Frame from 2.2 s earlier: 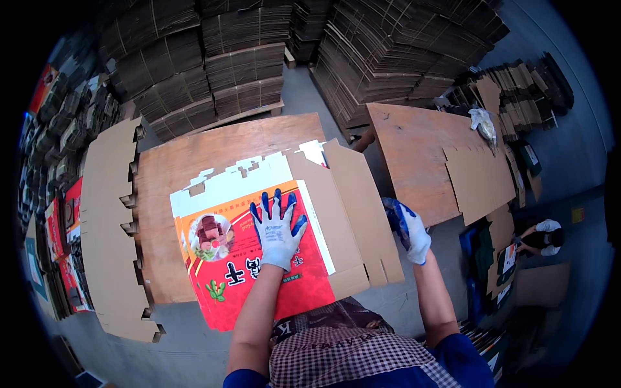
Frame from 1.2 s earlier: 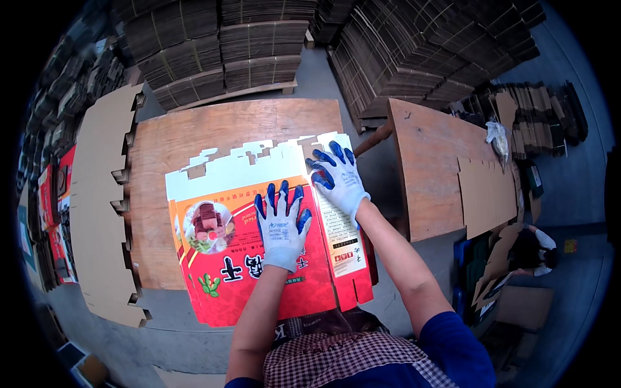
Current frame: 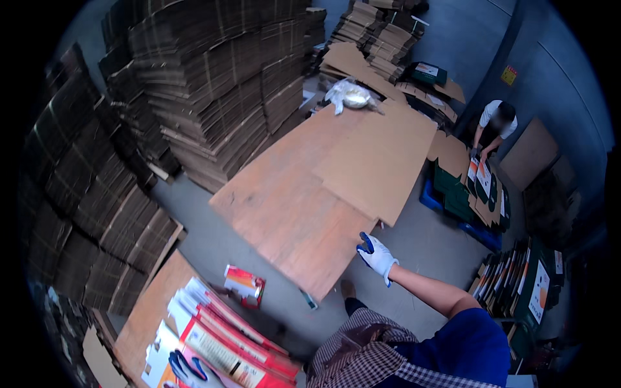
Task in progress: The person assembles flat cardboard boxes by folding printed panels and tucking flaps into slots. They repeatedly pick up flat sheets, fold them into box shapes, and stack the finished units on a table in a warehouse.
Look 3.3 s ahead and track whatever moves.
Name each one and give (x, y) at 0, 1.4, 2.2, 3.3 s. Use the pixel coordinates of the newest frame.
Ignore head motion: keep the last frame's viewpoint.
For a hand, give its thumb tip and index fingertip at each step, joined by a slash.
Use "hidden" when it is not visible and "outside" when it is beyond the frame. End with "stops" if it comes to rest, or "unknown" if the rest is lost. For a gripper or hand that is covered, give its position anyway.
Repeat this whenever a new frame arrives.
red printed cardboard box blank: (199, 359) hidden hidden (206, 377)
red printed cardboard box blank: (378, 160) (378, 160) (378, 160) (376, 172)
glue brush: (338, 105) (338, 105) (330, 119) (333, 112)
left hand: (201, 358)/(179, 352) (372, 232)/(350, 218) (370, 236)/(350, 221) (321, 248)/(314, 245)
right hand: (356, 253)/(362, 235) (368, 122)/(370, 121) (319, 122)/(321, 127) (381, 240)/(369, 218)

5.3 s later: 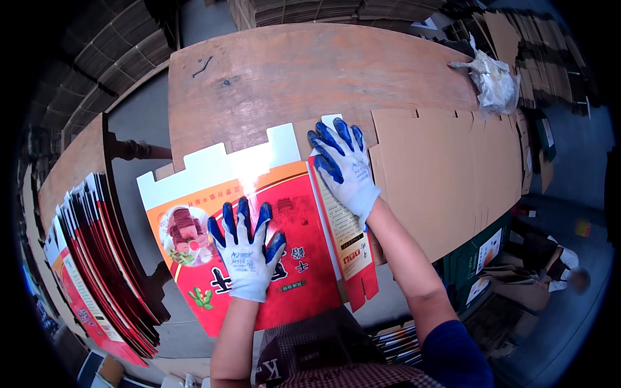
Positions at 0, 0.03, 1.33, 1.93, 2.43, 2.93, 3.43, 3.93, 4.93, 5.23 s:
red printed cardboard box blank: (260, 233) (261, 232) (268, 236) (262, 233) (323, 131) (323, 131) (323, 131) hidden hidden hidden
red printed cardboard box blank: (446, 179) (446, 179) (446, 179) (465, 221) (288, 232) (250, 244) (258, 238) (251, 235) (255, 233) (264, 236)
left hand: (278, 243)/(264, 211) (278, 243)/(264, 211) (274, 236)/(259, 202) (274, 235)/(259, 204) (202, 241)/(189, 214) (290, 223)/(275, 188) (307, 222)/(292, 190) (304, 222)/(296, 194) (292, 212)/(286, 182) (258, 219)/(240, 193)
right hand: (319, 161)/(314, 135) (318, 161)/(313, 135) (382, 266)/(404, 225) (462, 359)/(485, 326) (381, 291)/(392, 256) (331, 299)/(340, 274) (400, 257)/(395, 243) (315, 171)/(311, 145) (345, 296)/(352, 273) (392, 260)/(409, 228)

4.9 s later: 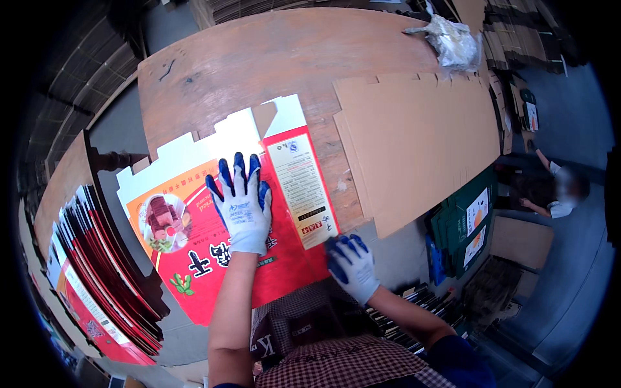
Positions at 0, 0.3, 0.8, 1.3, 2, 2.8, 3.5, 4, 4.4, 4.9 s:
red printed cardboard box blank: (233, 213) (240, 213) (249, 205) (247, 209) hidden hidden hidden hidden hidden hidden
red printed cardboard box blank: (422, 145) (422, 145) (429, 161) (479, 178) (245, 215) (244, 208) (245, 204) (250, 200) (251, 193) (254, 189)
left hand: (263, 188)/(253, 160) (233, 199)/(212, 176) (168, 214)/(140, 213) (176, 208)/(149, 205) (286, 191)/(270, 156) (291, 193)/(276, 159) (286, 188)/(272, 155) (290, 117)/(287, 98) (292, 114)/(285, 101) (290, 116)/(284, 104)
right hand: (329, 264)/(331, 240) (371, 224)/(382, 190) (418, 274)/(427, 240) (519, 325)/(533, 303) (350, 246)/(351, 236) (329, 147)/(329, 125) (306, 141)/(300, 127) (309, 140)/(304, 125) (313, 137)/(306, 122) (308, 138)/(306, 122)

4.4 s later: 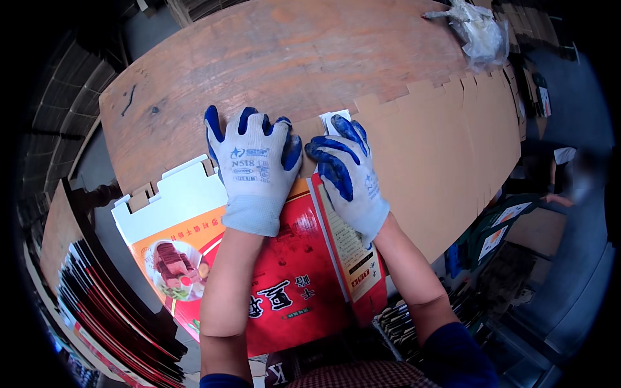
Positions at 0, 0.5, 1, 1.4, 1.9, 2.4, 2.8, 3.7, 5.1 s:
red printed cardboard box blank: (254, 247) (257, 244) (259, 242) (259, 250) (263, 259) (261, 265) (243, 273) (249, 241) (340, 122)
red printed cardboard box blank: (437, 155) (437, 155) (437, 155) (437, 155) (437, 155) (437, 155) (437, 155) (549, 238) (259, 258)
left hand: (295, 140)/(283, 122) (291, 143)/(282, 127) (291, 143)/(282, 126) (297, 164)/(286, 118) (300, 158)/(284, 114) (164, 266)/(148, 256) (149, 303)/(166, 295) (169, 259)/(170, 250) (296, 238)/(268, 204)
right hand: (325, 167)/(314, 150) (318, 170)/(314, 151) (310, 168)/(309, 151) (311, 162)/(307, 143) (320, 248)/(324, 219) (364, 278)/(381, 254) (400, 265)/(407, 236) outside/(548, 358) (353, 200)/(355, 167)

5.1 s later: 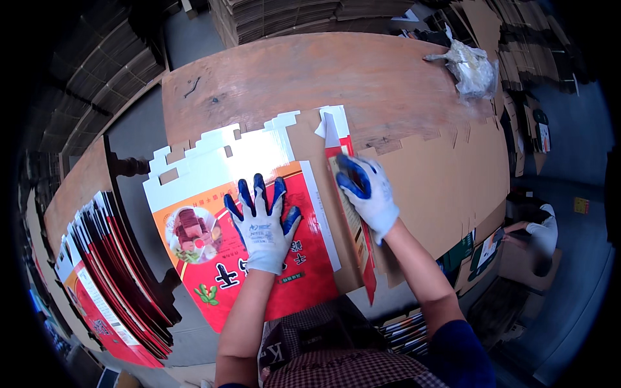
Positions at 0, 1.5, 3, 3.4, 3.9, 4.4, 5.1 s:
red printed cardboard box blank: (441, 189) (441, 189) (285, 225) (265, 235) (276, 230) (295, 219) (288, 219)
left hand: (295, 215)/(278, 185) (286, 209)/(269, 179) (183, 214)/(190, 196) (182, 219)/(168, 196) (296, 210)/(285, 181) (290, 212)/(282, 183) (292, 215)/(283, 186)
right hand: (341, 187)/(344, 163) (370, 284)/(380, 259) (380, 278)/(386, 245) (315, 278)/(336, 245) (403, 231)/(405, 220) (390, 215)/(387, 210) (417, 189)/(398, 186)

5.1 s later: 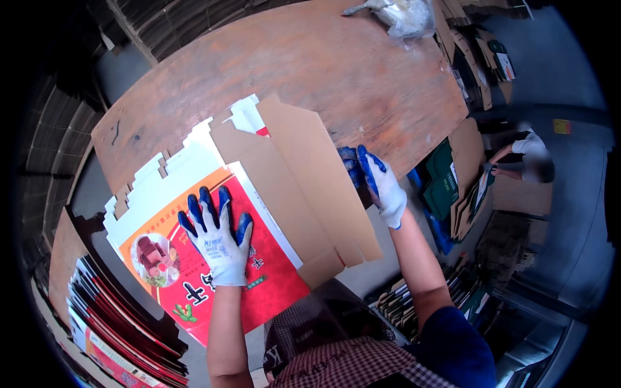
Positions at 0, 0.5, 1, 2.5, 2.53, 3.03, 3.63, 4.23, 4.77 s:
red printed cardboard box blank: (233, 228) (243, 220) (240, 236) (240, 236) (240, 236) (250, 247) (244, 257) (249, 261) (253, 262)
glue brush: (356, 9) (356, 9) (341, 14) (387, 42) (387, 50) (369, 146) (371, 183) (383, 173) (383, 196)
left hand: (243, 219)/(224, 195) (235, 221)/(216, 196) (374, 172)/(354, 143) (382, 45)/(365, 45) (387, 51)/(371, 50) (359, 247)/(359, 240) (361, 233)/(357, 229) (363, 235)/(359, 226) (371, 235)/(364, 227)
right hand: (362, 152)/(342, 156) (425, 111)/(415, 107) (339, 18)/(333, 14) (395, 41)/(380, 23) (394, 50)/(377, 34) (369, 154)/(364, 140) (372, 190)/(363, 175) (382, 182)/(377, 163) (390, 203)/(381, 193)

